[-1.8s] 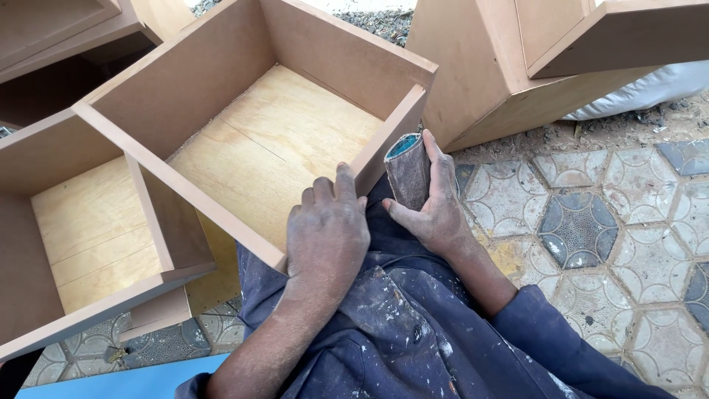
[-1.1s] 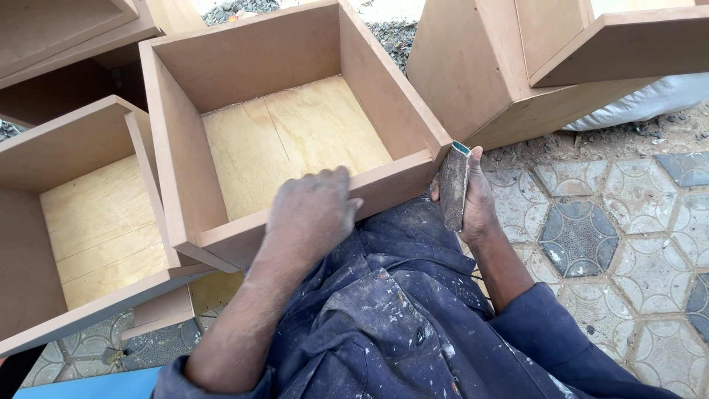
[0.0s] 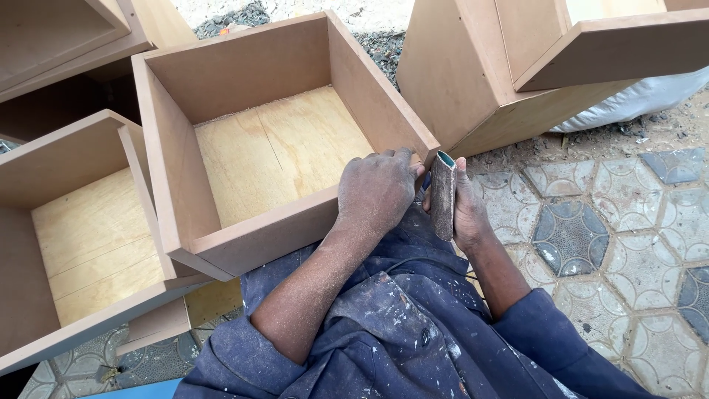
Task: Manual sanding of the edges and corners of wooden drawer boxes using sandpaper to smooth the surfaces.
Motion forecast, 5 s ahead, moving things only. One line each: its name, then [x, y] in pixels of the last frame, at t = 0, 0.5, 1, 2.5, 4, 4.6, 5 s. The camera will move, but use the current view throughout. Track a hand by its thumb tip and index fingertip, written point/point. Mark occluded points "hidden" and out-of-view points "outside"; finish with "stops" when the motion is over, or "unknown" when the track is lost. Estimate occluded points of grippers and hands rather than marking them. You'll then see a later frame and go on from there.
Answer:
wooden drawer box: [281, 144] [286, 143] [291, 134] [279, 145] [270, 152] stops
folded sandpaper: [443, 195] [455, 198] [379, 255] [437, 161] [403, 143] [419, 170] [391, 171]
left hand: [415, 169]/[403, 163] [356, 203]/[354, 176] [295, 255]/[261, 220] [381, 183]/[348, 201] [376, 183]/[343, 203] stops
right hand: [468, 156]/[430, 190] [481, 166]/[449, 162] [363, 229]/[362, 181] [436, 165]/[438, 110] [408, 144]/[400, 90] [420, 167]/[409, 120] [400, 184]/[383, 139]

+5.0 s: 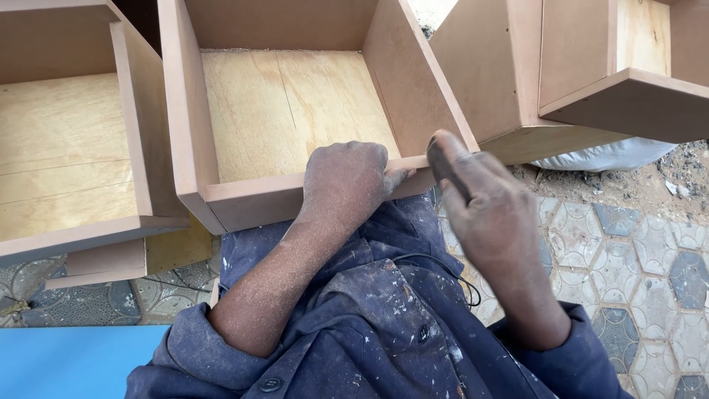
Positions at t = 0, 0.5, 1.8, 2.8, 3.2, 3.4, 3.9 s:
wooden drawer box: [305, 103] [307, 102] [327, 98] [339, 109] [334, 106] [323, 118] [343, 108]
folded sandpaper: [445, 168] [442, 182] [487, 223] [535, 236] [537, 240] [522, 247] [493, 183]
left hand: [410, 175]/[367, 183] [395, 179]/[372, 178] [410, 170]/[393, 170] [467, 190]/[446, 170] [457, 198]/[439, 179] [445, 190]/[428, 177] [446, 194]/[435, 177]
right hand: [449, 184]/[448, 132] [441, 211]/[445, 155] [464, 253]/[483, 202] [508, 243]/[555, 197] [507, 249]/[565, 189] [513, 239]/[542, 198] [482, 187]/[507, 152]

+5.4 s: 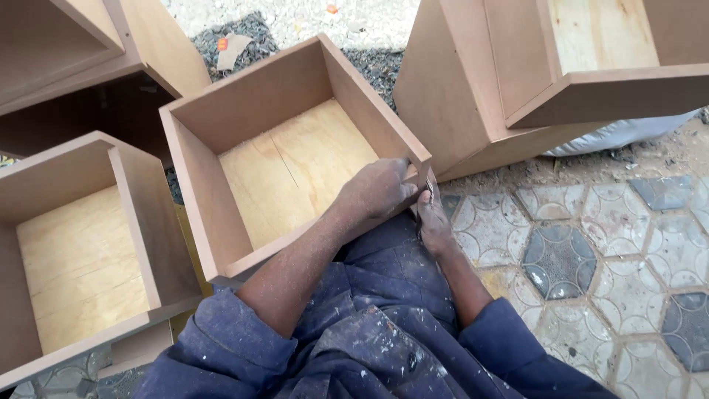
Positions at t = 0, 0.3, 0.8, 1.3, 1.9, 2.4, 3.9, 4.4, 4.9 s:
wooden drawer box: [294, 164] [323, 173] [325, 177] [325, 182] [292, 215] [288, 203] [282, 202] [280, 200] [274, 201]
folded sandpaper: [430, 186] [464, 208] [463, 202] [463, 194] [452, 172] [443, 145] [435, 176] [437, 166] [429, 176]
left hand: [413, 184]/[401, 178] [443, 207]/[436, 201] [440, 215]/[436, 193] [369, 241]/[357, 242] [435, 142]/[397, 149] [417, 154]/[395, 127] [429, 150]/[429, 128] [424, 146]/[430, 124] [423, 146]/[428, 124]
right hand: [424, 190]/[423, 163] [466, 199]/[461, 170] [456, 208]/[462, 177] [451, 193]/[452, 165] [435, 175]/[437, 145] [438, 184]/[433, 113] [427, 183]/[433, 166] [429, 168]/[436, 147] [422, 179]/[428, 163]

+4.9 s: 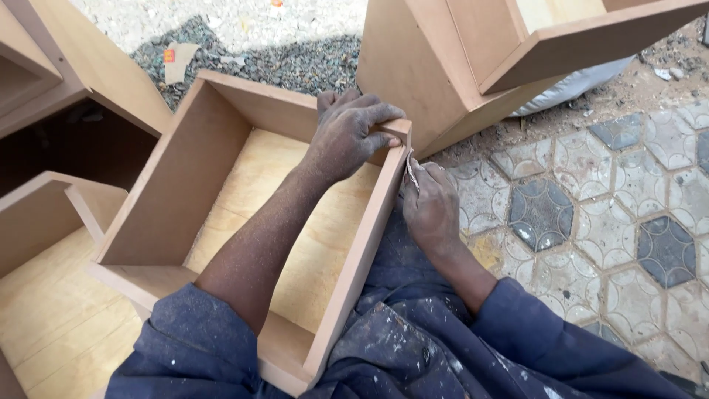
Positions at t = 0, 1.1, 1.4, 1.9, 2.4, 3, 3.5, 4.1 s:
folded sandpaper: [411, 172] [422, 166] [413, 137] [410, 166] [410, 157] [409, 165] [423, 162] [424, 143]
left hand: [401, 143]/[402, 118] [402, 148]/[386, 115] [401, 149]/[386, 117] [404, 146]/[395, 123] [404, 146]/[394, 124] [403, 146]/[393, 123] [403, 147]/[391, 123] [400, 148]/[385, 121]
right hand: [405, 177]/[408, 158] [422, 185]/[404, 156] [410, 175]/[419, 110] [409, 203]/[417, 149] [405, 186]/[418, 135] [403, 195]/[417, 143] [423, 180]/[406, 142] [428, 171]/[409, 118]

